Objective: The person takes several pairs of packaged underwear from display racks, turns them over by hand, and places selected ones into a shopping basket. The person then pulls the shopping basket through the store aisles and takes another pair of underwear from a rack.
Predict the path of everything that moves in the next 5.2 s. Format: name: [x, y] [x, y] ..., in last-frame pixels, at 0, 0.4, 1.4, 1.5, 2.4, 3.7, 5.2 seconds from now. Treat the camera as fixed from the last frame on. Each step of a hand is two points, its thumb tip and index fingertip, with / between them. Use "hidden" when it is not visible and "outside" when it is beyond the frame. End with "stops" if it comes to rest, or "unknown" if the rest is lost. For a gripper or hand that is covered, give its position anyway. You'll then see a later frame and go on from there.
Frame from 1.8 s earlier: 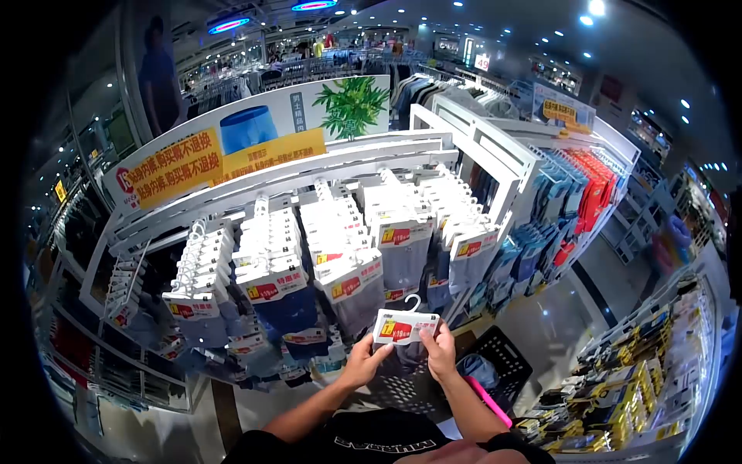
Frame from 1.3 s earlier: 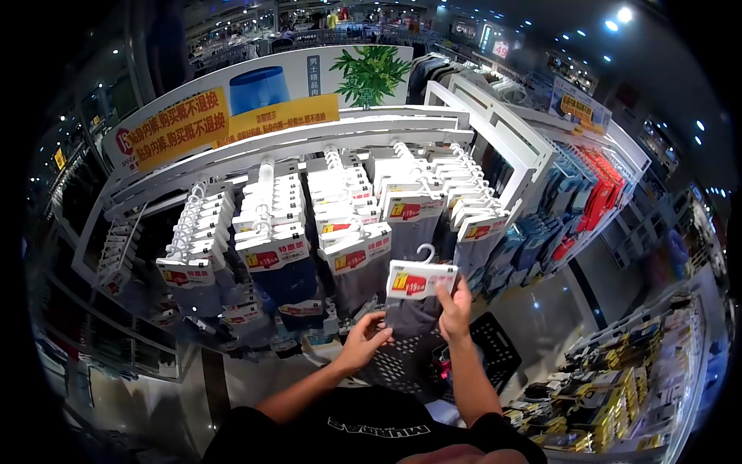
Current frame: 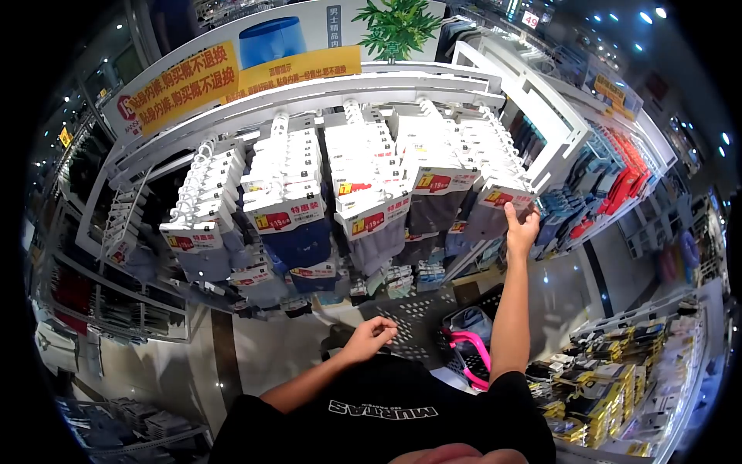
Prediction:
gray-blue underwear with white card: [499, 213] [517, 213] [404, 312] [398, 312] [427, 309] [497, 216] [497, 216]
black shopping basket with pink handle: [478, 334] [478, 334] [478, 334] [478, 334] [478, 334] [478, 334] [546, 313]
left hand: [394, 331]/[396, 329] [399, 327]/[400, 324] [377, 289]/[390, 303] [369, 286]/[384, 299] [413, 313]/[414, 305] [421, 286]/[423, 289] [544, 308]/[543, 305]
right hand: [507, 204]/[523, 199] [540, 213]/[540, 203] [400, 326]/[407, 307] [394, 326]/[399, 311] [444, 303]/[463, 277] [513, 227]/[519, 222] [552, 327]/[554, 330]

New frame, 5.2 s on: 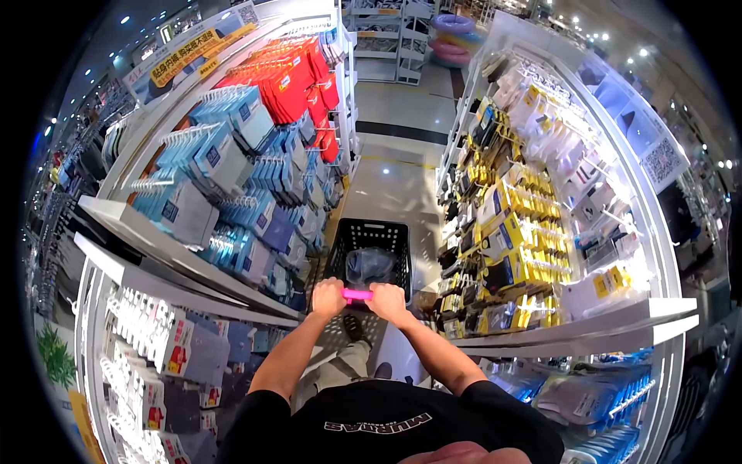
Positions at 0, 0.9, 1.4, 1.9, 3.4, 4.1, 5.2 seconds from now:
black shopping basket with pink handle: [369, 264] [356, 211] [362, 198] [371, 176] [367, 191] stops
pale lavender underwear with blue card: hidden hidden hidden [254, 262] [271, 249] [283, 254] [275, 263]
left hand: [345, 291]/[340, 292] [351, 221]/[349, 215] [356, 201]/[355, 196] [357, 182]/[347, 165] [253, 254]/[249, 256] [272, 264]/[279, 262] [261, 280]/[267, 281]
right hand: [369, 298]/[375, 294] [376, 224]/[378, 221] [374, 204]/[381, 202] [375, 181]/[381, 182] [291, 223]/[280, 214] [276, 243]/[273, 242] [271, 253]/[270, 255]

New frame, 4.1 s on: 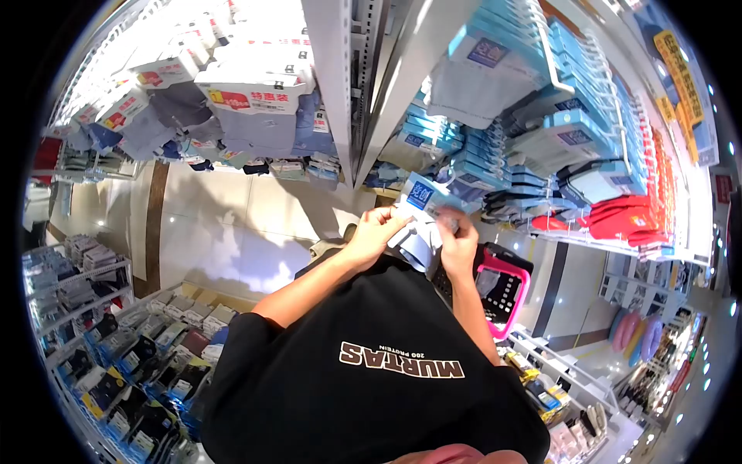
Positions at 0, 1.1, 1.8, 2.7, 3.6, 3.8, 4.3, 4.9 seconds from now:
pale lavender underwear with blue card: [424, 218] [412, 209] [404, 206] [434, 209] [416, 164] stops
left hand: [408, 216]/[411, 222] [384, 199]/[388, 196] [418, 234]/[416, 209] [416, 235]/[418, 232] [398, 223]/[398, 219] [345, 211]/[345, 209] [314, 259]/[315, 259] [312, 246]/[313, 244]
right hand: [439, 218]/[440, 210] [423, 221]/[421, 214] [391, 243]/[407, 204] [441, 206]/[448, 196] [433, 223]/[434, 215] [441, 227]/[442, 217] [428, 257]/[429, 256] [444, 242]/[444, 237]

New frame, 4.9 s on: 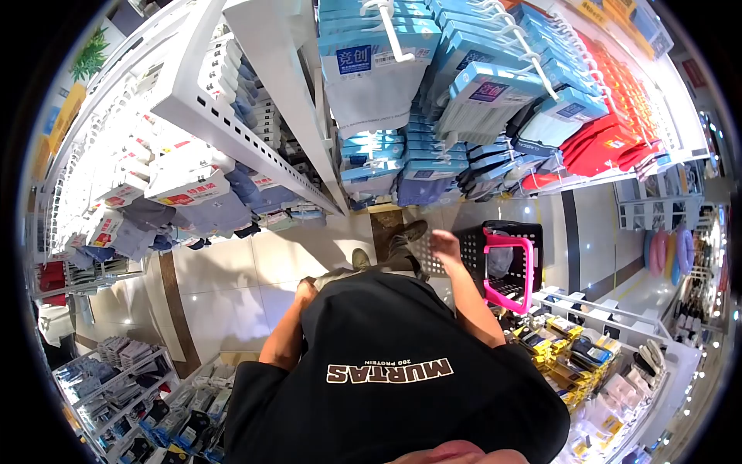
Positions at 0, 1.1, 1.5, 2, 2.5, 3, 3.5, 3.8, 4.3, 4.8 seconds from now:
dark blue underwear with blue card: [427, 186] [432, 218] [402, 228] [383, 230] [387, 237] [390, 228] [396, 223] [378, 228] [388, 228] [382, 230]
left hand: [316, 285]/[317, 283] [377, 246]/[369, 217] [376, 227]/[385, 232] [387, 240]/[386, 240] [384, 236]/[380, 248] [364, 240]/[364, 234] [368, 243]/[374, 236] [374, 237]/[378, 226] [367, 230]/[361, 221] [390, 240]/[382, 222]
right hand: [434, 239]/[432, 235] [463, 201]/[460, 191] [431, 220]/[429, 207] [392, 248]/[394, 227] [407, 229]/[404, 232] [425, 217]/[417, 220] [441, 213]/[429, 211] [393, 244]/[399, 224] [417, 223]/[409, 219] [407, 230]/[408, 227]

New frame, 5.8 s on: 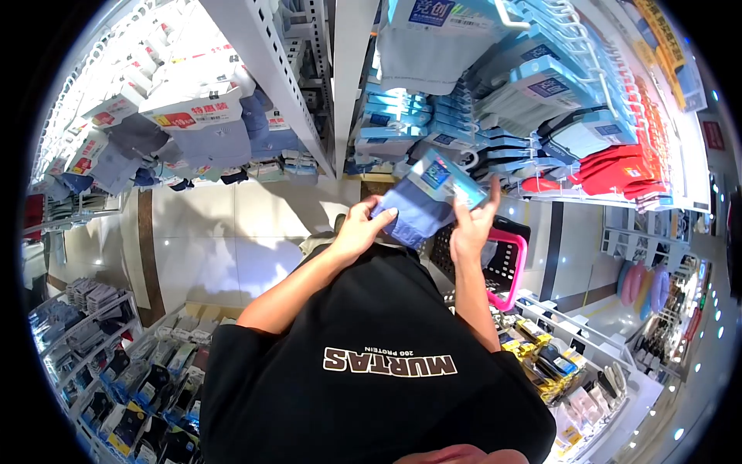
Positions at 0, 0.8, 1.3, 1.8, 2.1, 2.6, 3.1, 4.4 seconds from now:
dark blue underwear with blue card: [427, 201] [454, 160] stops
gray-green ribbed underwear with blue card: [533, 99] [533, 99] [529, 97] [544, 165] [449, 189] [412, 190] [412, 197] [572, 117]
left hand: [394, 211]/[396, 206] [388, 209]/[389, 211] [385, 209]/[387, 212] [401, 215]/[404, 200] [413, 214]/[417, 216] [399, 197]/[397, 199] [383, 209]/[382, 205] [392, 206]/[394, 209]
right hand: [456, 201]/[489, 178] [492, 166]/[507, 154] [567, 111]/[583, 101] [594, 179]/[590, 153] [487, 174]/[503, 150] [403, 228]/[415, 200] [444, 194]/[438, 186] [591, 135]/[627, 126]

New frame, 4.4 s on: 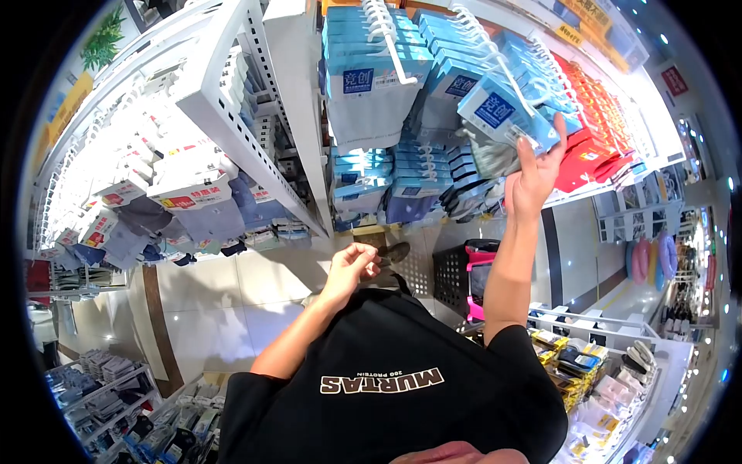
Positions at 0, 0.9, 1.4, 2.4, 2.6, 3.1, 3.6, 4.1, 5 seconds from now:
gray-green ribbed underwear with blue card: [502, 130] [480, 128] stops
light gray underwear with blue card: [373, 102] [373, 102] [367, 106] [394, 243] [391, 234] [382, 238] [391, 212] [380, 118] [369, 108]
left hand: [371, 251]/[374, 254] [363, 254]/[367, 256] [360, 256]/[365, 257] [378, 250]/[378, 256] [375, 235]/[375, 245] [353, 245]/[359, 245] [360, 243]/[362, 243] [352, 255]/[355, 255] [375, 256]/[375, 256]
right hand: [519, 140]/[554, 116] [390, 125]/[433, 86] [404, 94]/[397, 96] [419, 244]/[415, 229] [398, 255]/[398, 240] [407, 235]/[402, 237] [414, 200]/[435, 166] [411, 111]/[423, 90] [554, 142]/[574, 139]

